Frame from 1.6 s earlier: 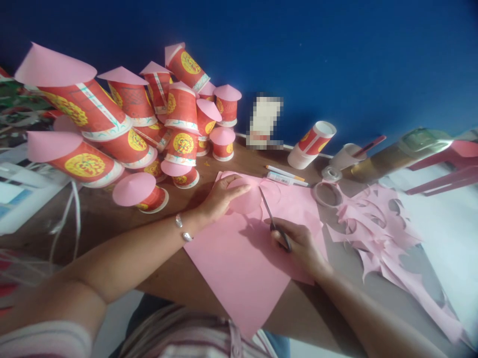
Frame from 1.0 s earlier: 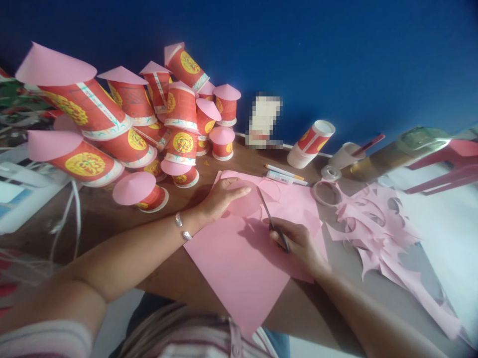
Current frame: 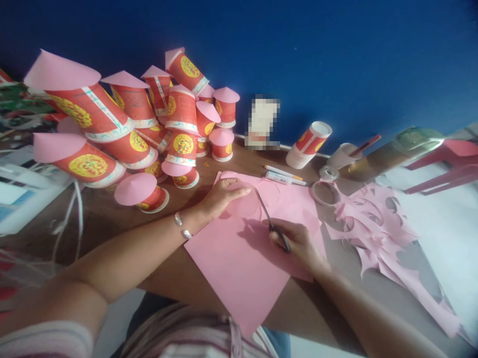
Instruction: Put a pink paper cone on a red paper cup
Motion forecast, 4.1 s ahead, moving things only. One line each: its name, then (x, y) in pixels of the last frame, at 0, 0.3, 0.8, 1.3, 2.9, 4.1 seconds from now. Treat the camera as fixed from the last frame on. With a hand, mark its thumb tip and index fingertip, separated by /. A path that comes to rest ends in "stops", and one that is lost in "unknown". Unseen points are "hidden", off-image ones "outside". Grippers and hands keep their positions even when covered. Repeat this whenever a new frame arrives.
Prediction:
black-handled scissors: (271, 224) (271, 223) (271, 224) (271, 223) (270, 223) (284, 211)
right hand: (268, 232)/(264, 233) (269, 231)/(265, 235) (268, 233)/(261, 229) (268, 229)/(266, 237) (267, 232)/(266, 237) (281, 215)/(274, 211)

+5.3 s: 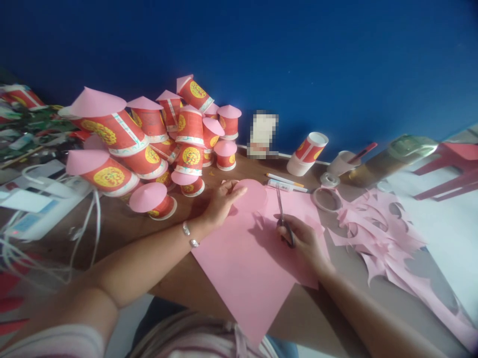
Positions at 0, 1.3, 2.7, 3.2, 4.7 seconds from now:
black-handled scissors: (282, 219) (291, 215) (286, 216) (280, 222) (275, 227)
pink paper circle: (250, 197) (266, 221) (260, 209) (254, 198) (253, 195)
left hand: (247, 187)/(243, 191) (253, 216)/(262, 221) (260, 206)/(254, 208) (254, 196)/(245, 203) (252, 192)/(251, 197)
right hand: (278, 225)/(273, 218) (280, 225)/(281, 215) (277, 226)/(278, 214) (274, 232)/(275, 220) (274, 237)/(268, 227)

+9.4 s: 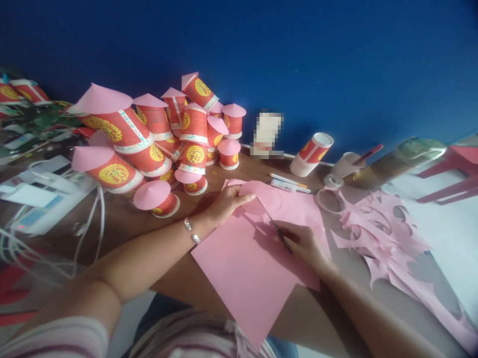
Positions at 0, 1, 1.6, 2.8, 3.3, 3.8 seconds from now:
pink paper circle: (256, 196) (255, 196) (256, 196) (256, 197) (251, 192) (246, 185)
left hand: (257, 194)/(258, 195) (257, 194)/(256, 200) (257, 193)/(255, 201) (257, 195)/(258, 197) (253, 189)/(255, 192) (246, 185)/(246, 183)
right hand: (275, 235)/(267, 224) (276, 235)/(267, 223) (276, 234)/(267, 223) (275, 234)/(267, 223) (276, 234)/(268, 224) (280, 231)/(276, 222)

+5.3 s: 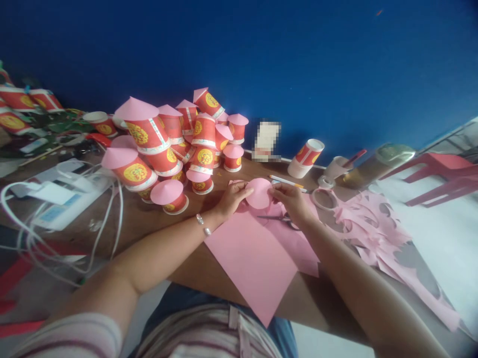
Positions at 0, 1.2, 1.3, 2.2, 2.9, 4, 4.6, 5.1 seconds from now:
black-handled scissors: (287, 220) hidden hidden (294, 214) (311, 219) stops
pink paper circle: (260, 193) (261, 199) (261, 199) (257, 189) (258, 187) (262, 205) (259, 204) (269, 196)
large pink paper sheet: (253, 259) (253, 259) (253, 259) (253, 259) (254, 255) (254, 237) (256, 232) (256, 232)
left hand: (255, 188)/(252, 195) (259, 189)/(252, 195) (259, 190)/(251, 196) (251, 180)/(243, 185) (250, 177)/(243, 183) (261, 195)/(253, 200) (248, 200)/(249, 196) (253, 192)/(255, 195)
right hand: (267, 189)/(269, 194) (270, 192)/(263, 189) (271, 192)/(264, 187) (295, 216)/(292, 212) (259, 245)/(262, 225) (275, 208)/(275, 207) (293, 205)/(291, 205) (292, 183)/(289, 186)

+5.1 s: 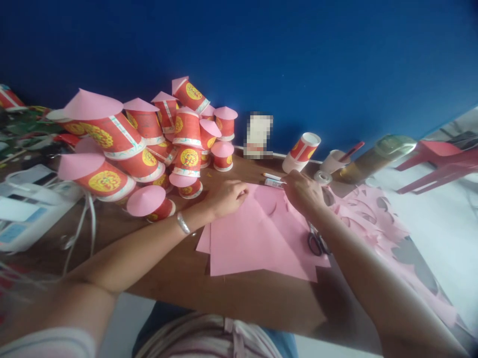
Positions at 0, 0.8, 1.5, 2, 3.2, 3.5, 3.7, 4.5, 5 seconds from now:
white glue stick: (275, 182) (264, 183) (258, 197) (265, 185) (257, 191) (257, 191) (267, 186) (255, 198) (252, 197)
small glue stick cap: hidden hidden hidden hidden hidden hidden (251, 187) (241, 182) (241, 182)
left hand: (246, 194)/(248, 197) (260, 195)/(258, 179) (255, 186)/(252, 191) (245, 173)/(245, 176) (260, 197)/(255, 194) (260, 199)/(255, 193) (259, 197)/(255, 184) (239, 222)/(243, 221) (239, 222)/(243, 220)
right hand: (287, 182)/(284, 184) (264, 191)/(262, 188) (261, 198)/(253, 194) (270, 189)/(266, 190) (274, 185)/(268, 207) (269, 189)/(266, 201) (276, 186)/(275, 186) (254, 203)/(252, 201) (253, 201)/(251, 199)

